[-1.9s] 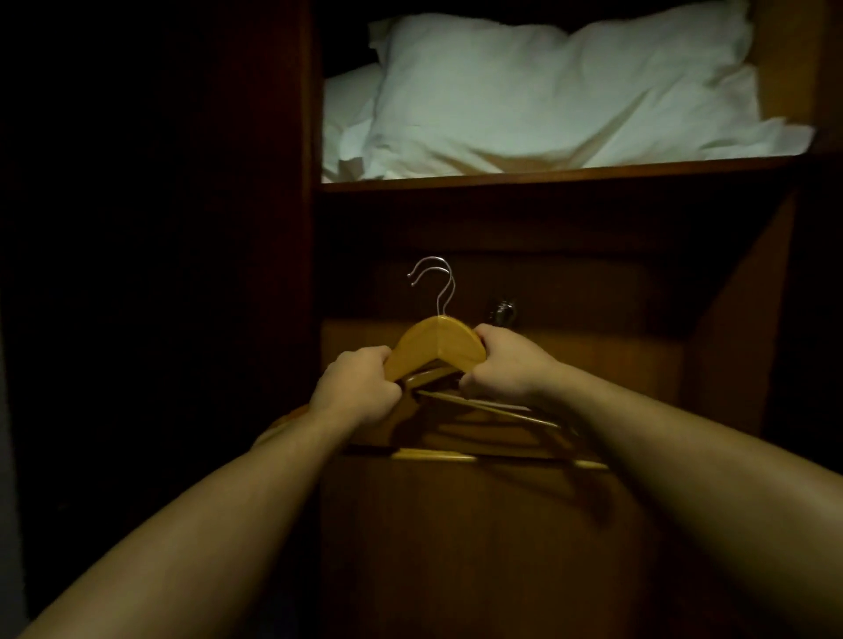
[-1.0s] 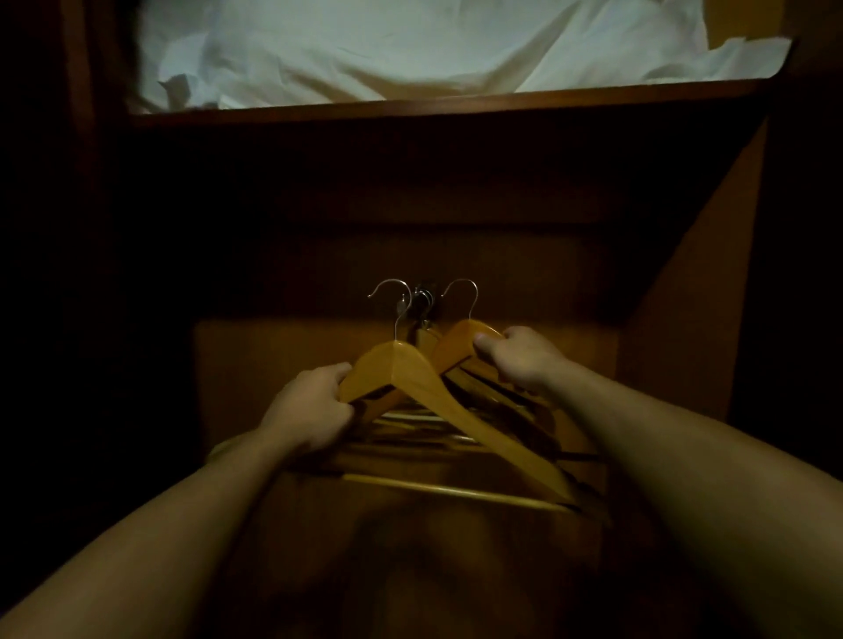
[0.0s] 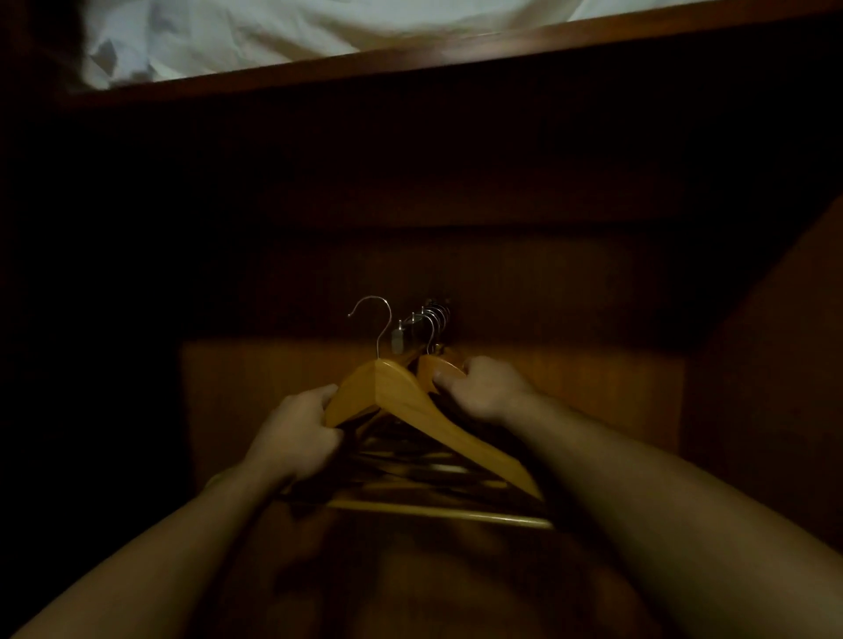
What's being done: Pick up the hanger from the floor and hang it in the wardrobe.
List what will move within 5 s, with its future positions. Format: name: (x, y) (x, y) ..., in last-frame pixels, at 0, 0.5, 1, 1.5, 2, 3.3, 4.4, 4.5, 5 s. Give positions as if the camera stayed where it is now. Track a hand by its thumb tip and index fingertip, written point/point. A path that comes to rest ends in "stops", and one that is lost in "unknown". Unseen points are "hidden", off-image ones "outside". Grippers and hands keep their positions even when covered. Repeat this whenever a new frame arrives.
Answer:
light wooden hanger: (379, 387) (412, 374) (432, 374) (413, 389) (409, 391) (394, 404) hidden hidden hidden
left hand: (344, 427)/(357, 414) (380, 406)/(382, 400) (390, 411)/(402, 404) (378, 412)/(368, 389) (383, 414)/(377, 380) outside unknown
right hand: (435, 368)/(455, 382) (419, 387)/(439, 384) (439, 381)/(460, 397) (408, 406)/(468, 434) (415, 411)/(475, 408) (6, 550)/(127, 478) unknown

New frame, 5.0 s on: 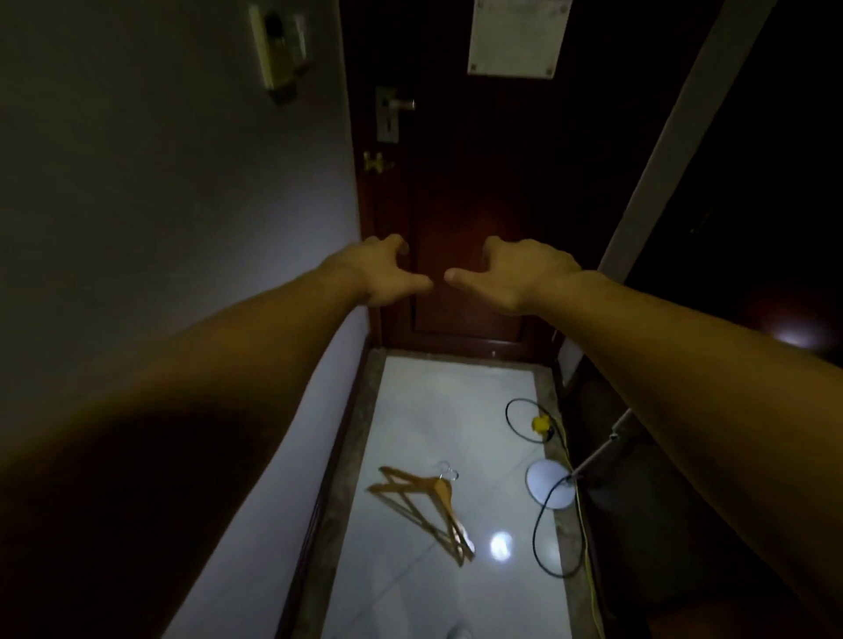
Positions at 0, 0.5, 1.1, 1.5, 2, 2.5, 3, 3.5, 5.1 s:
light wooden hanger: (436, 489) (436, 489) (436, 489) (436, 489) (436, 489) (436, 489) (437, 483) (439, 489) (518, 158)
reddish wooden hanger: (445, 486) (445, 486) (445, 486) (445, 486) (445, 486) (445, 486) (447, 482) (448, 489) (527, 157)
left hand: (433, 282)/(402, 243) (449, 303)/(424, 292) (445, 336)/(429, 326) (444, 383)/(428, 377) (447, 448)/(432, 452) (442, 481)/(433, 481) (442, 496)/(432, 494) (437, 497)/(427, 493) (539, 148)/(525, 170)
right hand: (446, 269)/(489, 248) (452, 304)/(477, 306) (452, 337)/(478, 337) (448, 379)/(469, 385) (455, 451)/(467, 470) (448, 480)/(460, 497) (437, 502)/(452, 503) (439, 511)/(447, 509) (539, 183)/(543, 177)

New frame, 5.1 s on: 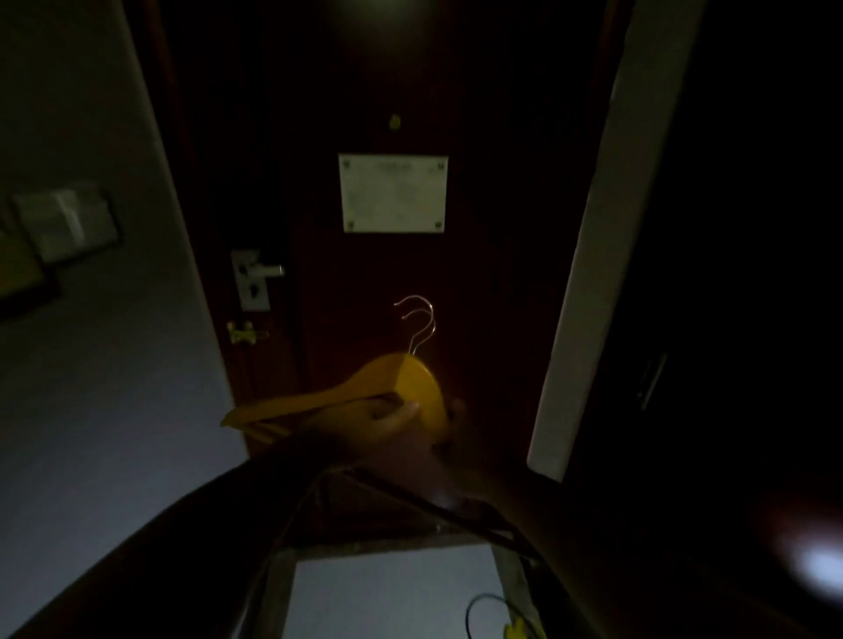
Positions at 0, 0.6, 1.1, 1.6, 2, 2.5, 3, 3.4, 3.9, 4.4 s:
light wooden hanger: (403, 378) (499, 141) outside hidden hidden hidden hidden hidden hidden hidden
reddish wooden hanger: (415, 375) (522, 135) outside hidden hidden hidden hidden hidden hidden hidden
left hand: (422, 393)/(412, 407) (591, 91)/(571, 202) unknown
right hand: (434, 433)/(440, 415) (555, 265)/(558, 230) outside unknown

